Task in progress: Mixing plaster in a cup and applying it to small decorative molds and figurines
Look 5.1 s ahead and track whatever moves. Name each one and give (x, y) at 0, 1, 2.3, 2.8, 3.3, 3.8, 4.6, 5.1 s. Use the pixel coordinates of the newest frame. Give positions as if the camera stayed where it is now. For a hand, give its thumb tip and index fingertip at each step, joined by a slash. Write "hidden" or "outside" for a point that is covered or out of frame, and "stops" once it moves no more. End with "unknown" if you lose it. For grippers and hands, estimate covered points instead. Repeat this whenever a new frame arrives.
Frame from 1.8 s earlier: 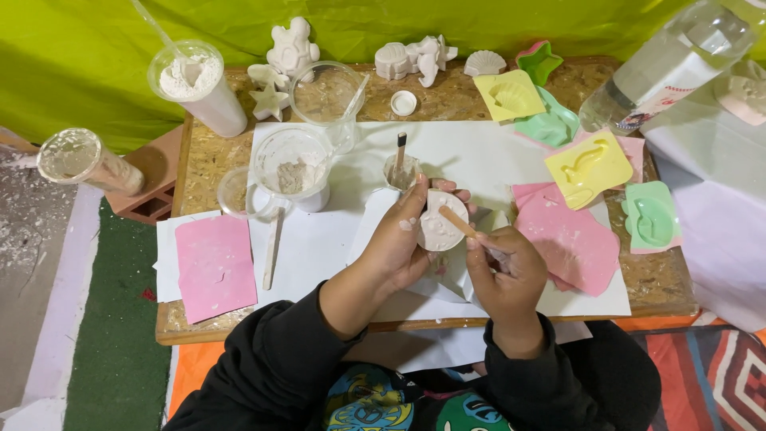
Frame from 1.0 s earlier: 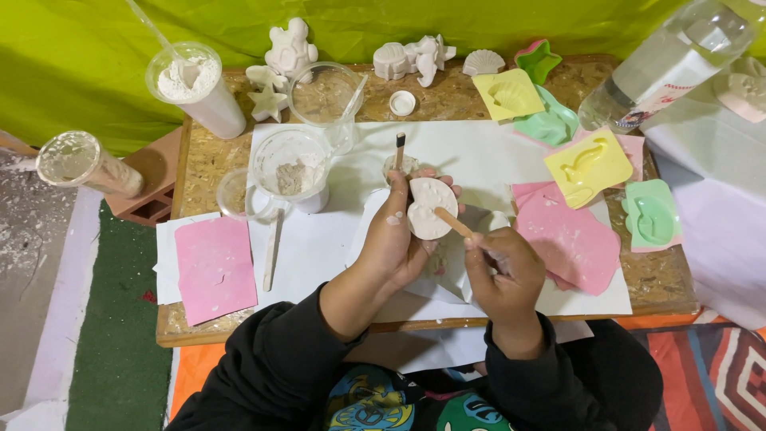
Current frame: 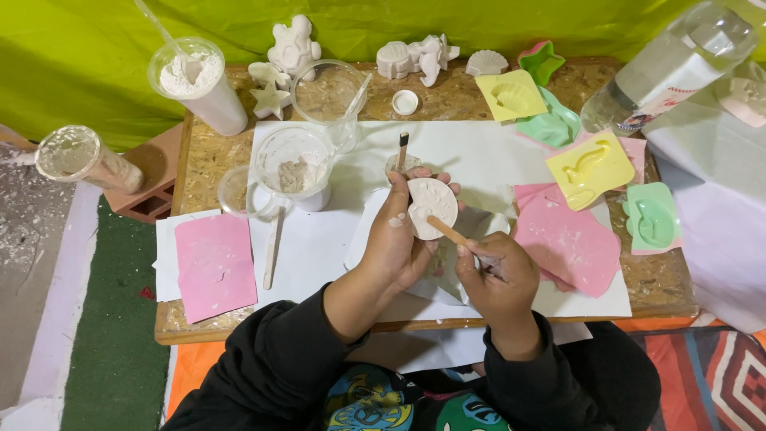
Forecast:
white spiral shell plaster cast: (432, 208) (438, 209) (447, 232) (447, 237) (448, 240) (447, 237) (447, 240) (448, 234)
wide wooden craft stick: (454, 236) (457, 233) (451, 230) (455, 234) (462, 226) (451, 233) (458, 232) (471, 228)
left hand: (391, 174)/(426, 174) (400, 173)/(435, 175) (440, 192)/(465, 199) (446, 199)/(469, 210) (448, 199)/(472, 212) (444, 200)/(468, 212) (449, 198)/(474, 214) (439, 194)/(464, 202)
right hand: (463, 244)/(469, 247) (466, 243)/(472, 244) (472, 242)/(457, 229) (472, 244)/(459, 233) (479, 238)/(466, 228) (472, 243)/(457, 234) (477, 243)/(465, 232) (486, 240)/(476, 228)

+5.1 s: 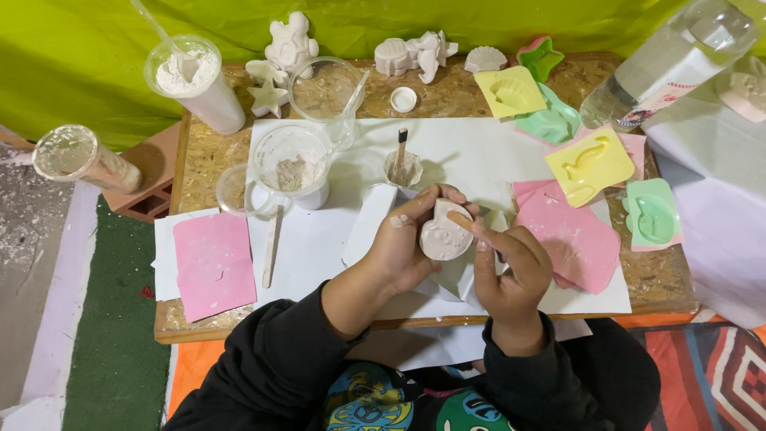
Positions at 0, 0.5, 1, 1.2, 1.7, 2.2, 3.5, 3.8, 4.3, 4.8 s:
white spiral shell plaster cast: (446, 231) (436, 214) (436, 216) (442, 223) (447, 222) (450, 216) (451, 203) (436, 208) (438, 215) (444, 220)
wide wooden craft stick: (469, 225) (437, 242) (453, 230) (464, 223) (506, 225) (473, 245) (473, 249) (454, 225) (454, 221) (460, 218)
left hand: (438, 192)/(463, 199) (412, 179)/(436, 181) (413, 178)/(439, 181) (424, 184)/(451, 190) (432, 188)/(455, 192) (447, 195)/(449, 176) (439, 186)/(462, 175) (403, 168)/(466, 172) (410, 168)/(475, 185) (421, 178)/(480, 195)
right hand: (485, 237)/(475, 226) (461, 251)/(444, 245) (473, 241)/(460, 234) (481, 236)/(472, 226) (498, 238)/(509, 206) (448, 244)/(464, 222) (451, 282)/(481, 199) (476, 236)/(471, 223) (475, 233)/(466, 227) (479, 230)/(472, 229)

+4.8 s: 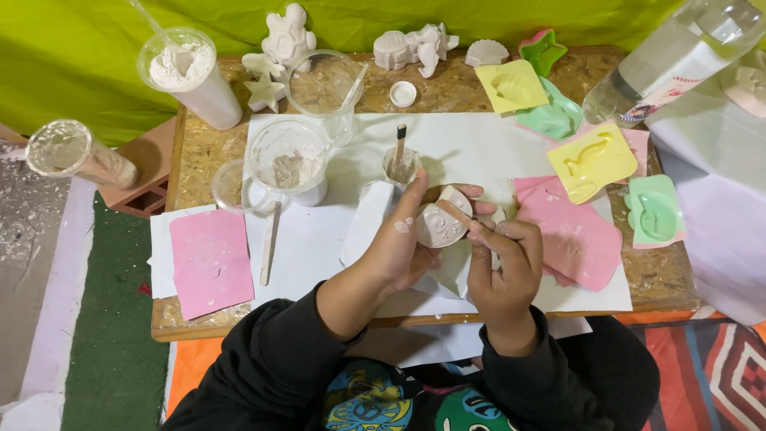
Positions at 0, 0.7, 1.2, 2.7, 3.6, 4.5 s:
white spiral shell plaster cast: (444, 218) (447, 222) (446, 221) (451, 229) (452, 234) (428, 194)
wide wooden craft stick: (460, 215) (465, 217) (464, 216) (449, 225) (451, 255) (431, 233)
left hand: (421, 175)/(481, 192) (426, 171)/(487, 197) (414, 171)/(485, 195) (399, 168)/(478, 211) (442, 171)/(480, 215) (401, 165)/(437, 157)
right hand: (479, 228)/(473, 227) (488, 229)/(480, 228) (486, 228)/(480, 226) (476, 234)/(467, 231) (476, 247)/(463, 256) (446, 244)/(447, 238)

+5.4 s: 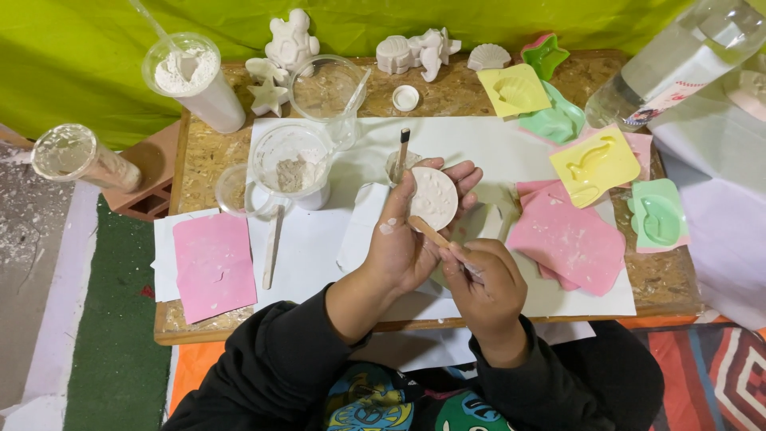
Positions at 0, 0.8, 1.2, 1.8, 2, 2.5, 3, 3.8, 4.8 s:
white spiral shell plaster cast: (433, 199) (445, 214) (448, 219) (447, 220) (450, 227) (452, 233) (414, 188) (460, 208) (479, 195)
wide wooden craft stick: (436, 237) (471, 228) (480, 226) (461, 237) (474, 231) (487, 224) (501, 215) hidden (461, 251)
left hand: (408, 173)/(441, 163) (436, 183)/(474, 184) (443, 186)/(481, 191) (444, 186)/(481, 193) (454, 196)/(489, 206) (436, 178)/(491, 213) (393, 171)/(427, 147) (438, 204)/(455, 163) (455, 202)/(453, 160)
right hand: (446, 246)/(452, 246) (480, 235)/(493, 238) (488, 236)/(503, 239) (468, 241)/(481, 244) (485, 238)/(495, 240) (499, 234)/(509, 235) (514, 222)/(520, 227) (466, 240)/(481, 206) (495, 188)/(494, 162)

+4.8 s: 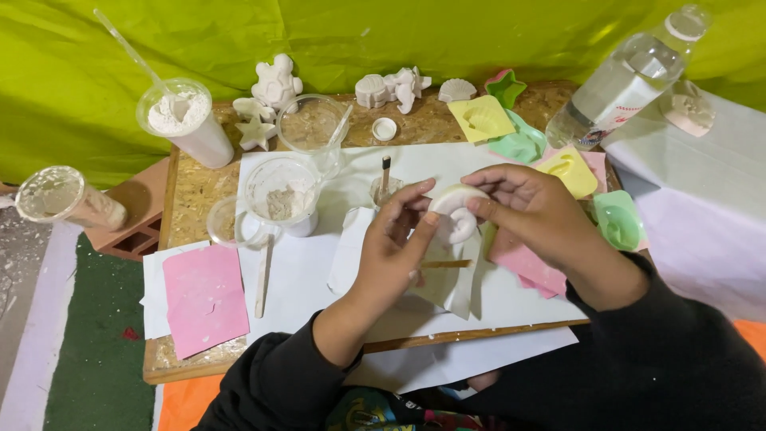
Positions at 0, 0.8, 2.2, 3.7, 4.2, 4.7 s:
white spiral shell plaster cast: (456, 212) (438, 96) (441, 90) stops
wide wooden craft stick: (444, 263) hidden (442, 253) (508, 311) (469, 273) (484, 285)
white paper box: (415, 261) (415, 261) (415, 261) (414, 263) (421, 279) (426, 283)
pink sheet with rounded edges: (528, 260) (528, 260) (528, 260) (528, 260) (528, 260) (552, 242)
left hand: (435, 219)/(431, 183) (472, 243)/(471, 241) (410, 267)/(444, 205) (383, 246)/(381, 217) (383, 256)/(389, 246) (380, 255)/(388, 250)
right hand: (469, 205)/(467, 183) (442, 91)/(446, 79) (456, 269)/(449, 263) (532, 301)/(523, 303) (470, 273)/(463, 273) (517, 274)/(531, 241)

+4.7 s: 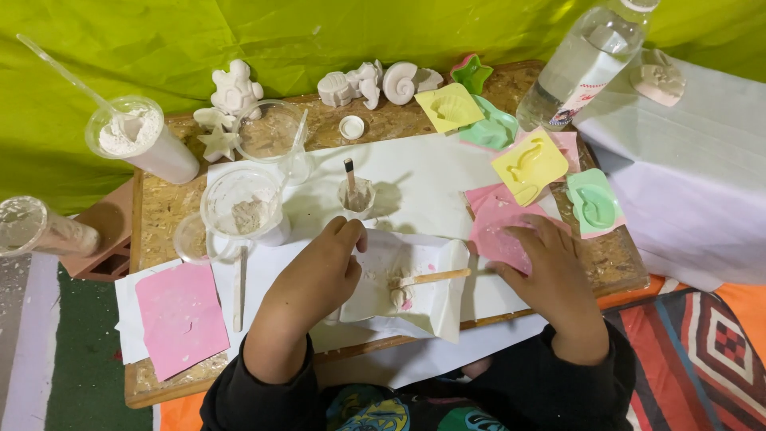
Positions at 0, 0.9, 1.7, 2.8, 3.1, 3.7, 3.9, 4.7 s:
wide wooden craft stick: (436, 277) (436, 277) (436, 277) (577, 234) (591, 228) stops
thin wooden stick: hidden (469, 220) (440, 276) (545, 224) (562, 221) stops
white paper box: (400, 283) (403, 293) (406, 293) (536, 251) (556, 244) stops
small plaster mixing cup: (357, 196) (357, 196) (357, 196) (357, 196) (357, 196) (359, 195) (373, 203) (404, 226)
black-tipped stirring stick: (351, 181) (351, 181) (351, 181) (351, 181) (351, 181) (353, 180) (370, 197) (406, 237)
pink sheet with rounded edges: (516, 232) (538, 229) (542, 238) hidden hidden hidden hidden hidden
left hand: (348, 259)/(357, 253) (353, 262)/(361, 255) (358, 263)/(369, 258) (376, 216)/(367, 221) (366, 211)/(326, 176) (378, 213)/(355, 188) (400, 219)/(376, 188) (420, 244)/(415, 209)
right hand: (492, 264)/(504, 230) (478, 232)/(482, 233) (465, 260)/(457, 253) (609, 253)/(644, 211) (623, 249)/(659, 212) (622, 239)/(675, 221) (619, 241)/(670, 220) (407, 242)/(413, 226)

